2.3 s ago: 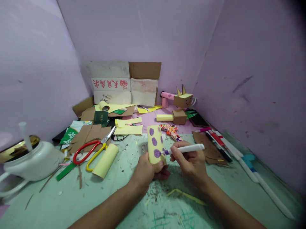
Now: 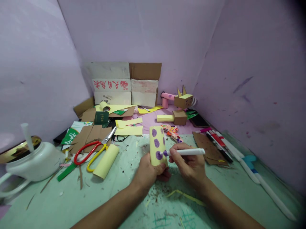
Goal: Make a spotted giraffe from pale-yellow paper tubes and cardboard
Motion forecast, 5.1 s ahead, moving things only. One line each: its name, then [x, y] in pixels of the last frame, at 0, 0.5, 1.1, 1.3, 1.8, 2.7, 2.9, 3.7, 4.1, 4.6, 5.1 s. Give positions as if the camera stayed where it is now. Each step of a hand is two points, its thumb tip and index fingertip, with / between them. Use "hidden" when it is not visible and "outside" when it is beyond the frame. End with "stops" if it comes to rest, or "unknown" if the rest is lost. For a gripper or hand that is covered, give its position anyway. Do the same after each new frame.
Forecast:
pale-yellow paper tube with purple spots: [157, 146] [156, 143] [170, 151] [168, 150] [158, 148] [163, 152] stops
white marker with purple tip: [185, 152] [201, 138] [182, 136] [181, 136] [198, 133] [191, 142] [190, 142] [188, 144] [187, 144] [187, 146] [189, 143]
left hand: [171, 163]/[164, 158] [166, 156]/[160, 152] [167, 161]/[172, 165] [172, 167]/[167, 158] [164, 155]/[160, 159] [168, 159]/[163, 160] stops
right hand: [172, 150]/[171, 153] [190, 131]/[185, 130] [180, 135]/[166, 134] [175, 139]/[170, 134] [190, 131]/[185, 129] [181, 140]/[175, 138] [181, 139]/[176, 139] [178, 142]/[173, 141] [176, 143]/[171, 141] [177, 143]/[172, 144] [179, 141]/[174, 140]

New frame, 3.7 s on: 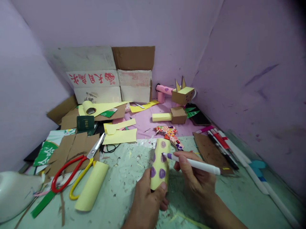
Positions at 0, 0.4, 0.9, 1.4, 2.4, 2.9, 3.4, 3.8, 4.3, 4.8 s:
right hand: [179, 159]/[173, 157] [177, 160]/[171, 159] [178, 161]/[173, 163] [181, 158]/[175, 158] [179, 160]/[172, 159] [180, 159]/[173, 160] [181, 159]/[173, 162] [181, 159]/[174, 162] [186, 156]/[178, 157] [183, 156]/[176, 156]

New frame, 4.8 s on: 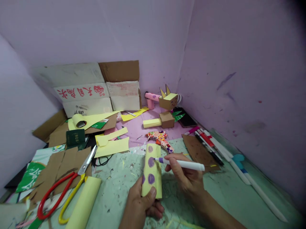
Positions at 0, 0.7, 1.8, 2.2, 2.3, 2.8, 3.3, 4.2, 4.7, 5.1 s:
pale-yellow paper tube with purple spots: [152, 170] [152, 170] [152, 169] [151, 170] [152, 170] [152, 170] [152, 172] [146, 167] [148, 168] [154, 176]
white marker with purple tip: [180, 163] [180, 164] [186, 162] [180, 165] [180, 166] [179, 167] [178, 166] [184, 155] [168, 160] [191, 157]
left hand: [160, 183]/[154, 178] [160, 183]/[154, 177] [160, 182]/[154, 177] [160, 182]/[153, 177] [160, 182]/[153, 177] [160, 183]/[154, 177] [160, 184]/[155, 178] [155, 186]/[148, 178] [159, 190]/[149, 177] [162, 199]/[154, 189]
right hand: [170, 160]/[164, 160] [169, 160]/[164, 163] [175, 158]/[167, 162] [170, 161]/[164, 164] [170, 162]/[164, 165] [170, 163]/[162, 165] [168, 163]/[161, 163] [176, 154]/[169, 147] [160, 165]/[158, 148] [188, 153]/[175, 152]

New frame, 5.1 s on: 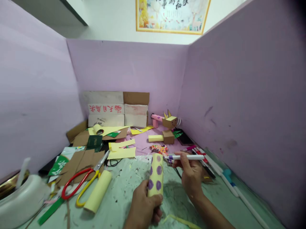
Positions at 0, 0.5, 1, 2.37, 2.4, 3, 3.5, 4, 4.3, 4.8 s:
white marker with purple tip: [184, 157] [182, 160] [180, 162] [182, 160] [182, 160] [184, 159] [184, 159] [183, 161] [182, 162] [180, 162]
left hand: [162, 193]/[156, 188] [165, 194]/[158, 194] [165, 193]/[158, 195] stops
right hand: [181, 153]/[173, 155] [176, 157]/[171, 160] [173, 159]/[169, 162] [176, 156]/[172, 162] [176, 156]/[172, 162] [177, 155]/[173, 163] [177, 156]/[172, 159] [176, 157]/[171, 159] [175, 158]/[170, 159] [174, 159]/[168, 162]

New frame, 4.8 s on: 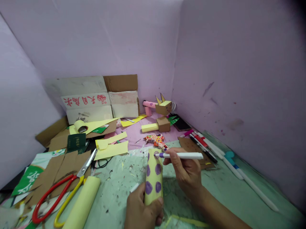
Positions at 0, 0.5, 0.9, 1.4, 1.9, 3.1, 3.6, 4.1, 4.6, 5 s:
white marker with purple tip: [179, 155] [179, 156] [180, 155] [187, 152] [181, 153] stops
right hand: [172, 153]/[165, 156] [171, 152]/[166, 159] [172, 151]/[167, 159] [179, 147]/[172, 151] [172, 151]/[166, 155] [173, 152]/[167, 151] [171, 153]/[165, 156] [172, 153]/[166, 154] [174, 151]/[168, 152] [173, 150]/[167, 153]

